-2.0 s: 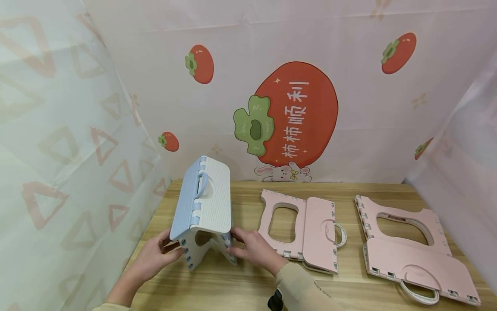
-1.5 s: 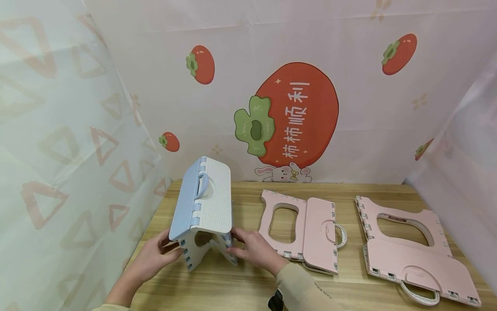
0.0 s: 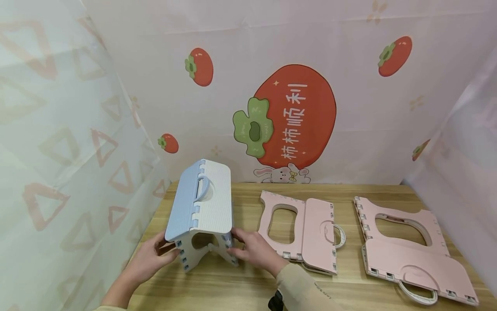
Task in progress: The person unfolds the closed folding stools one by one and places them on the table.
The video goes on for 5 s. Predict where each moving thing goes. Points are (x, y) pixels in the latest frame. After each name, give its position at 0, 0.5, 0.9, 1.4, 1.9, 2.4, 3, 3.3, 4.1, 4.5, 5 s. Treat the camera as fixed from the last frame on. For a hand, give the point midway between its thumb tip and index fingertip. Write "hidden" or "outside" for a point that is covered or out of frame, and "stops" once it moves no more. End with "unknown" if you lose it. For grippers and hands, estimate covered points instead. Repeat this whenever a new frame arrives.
left hand: (175, 241) (174, 241) (174, 241) (173, 240) (173, 239) (172, 239) (172, 240) (169, 237) (167, 205) (175, 203) (183, 203)

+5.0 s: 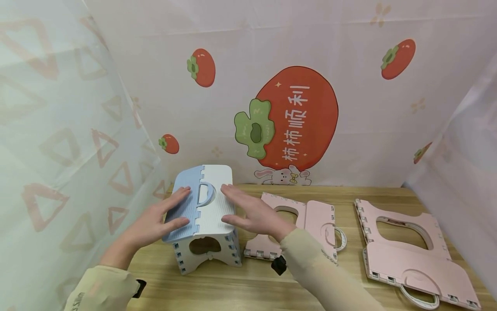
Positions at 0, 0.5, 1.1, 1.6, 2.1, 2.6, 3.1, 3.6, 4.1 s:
right hand: (218, 204) (210, 207) (207, 210) (207, 210) (207, 210) (206, 211) (206, 211) (203, 221) (199, 231)

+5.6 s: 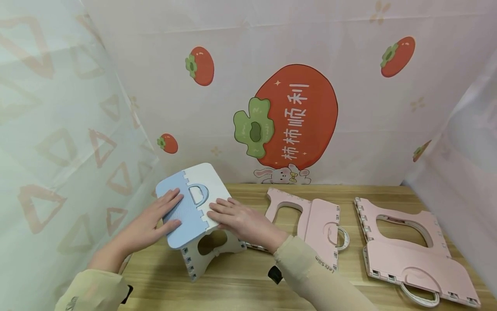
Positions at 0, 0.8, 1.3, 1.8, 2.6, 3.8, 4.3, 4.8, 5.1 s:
blue and white folding stool: (199, 217) (198, 215) (196, 213) (194, 209) (192, 201) (190, 191) (189, 188) stops
left hand: (177, 210) (176, 219) (178, 220) (180, 216) (186, 207) (191, 191) (191, 188) stops
right hand: (209, 222) (215, 215) (218, 211) (208, 223) (208, 212) (215, 201) stops

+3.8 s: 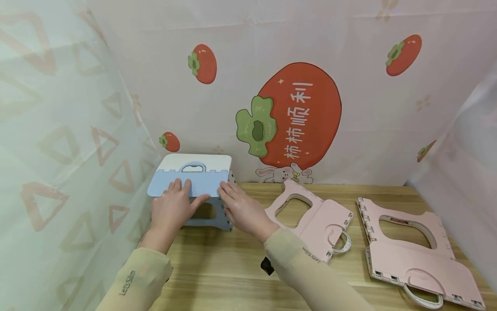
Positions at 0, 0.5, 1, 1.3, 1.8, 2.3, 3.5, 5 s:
left hand: (193, 190) (193, 186) (193, 184) (193, 184) (193, 184) (203, 187) (269, 221) (281, 239)
right hand: (217, 200) (217, 198) (218, 196) (218, 197) (222, 199) (258, 197) (330, 208) (344, 229)

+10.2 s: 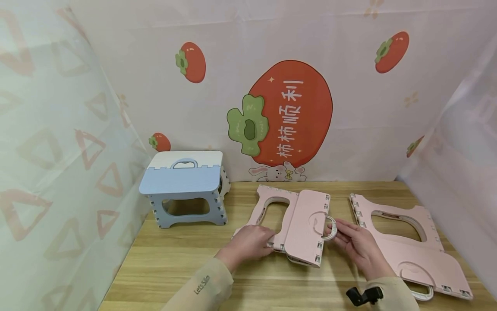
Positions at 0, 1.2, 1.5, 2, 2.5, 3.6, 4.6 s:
small pink folding stool: (290, 224) (291, 222) (291, 222) (291, 221) (292, 220) (291, 217) (290, 212)
right hand: (334, 222) (332, 220) (332, 220) (332, 218) (333, 215) (331, 208) (327, 200)

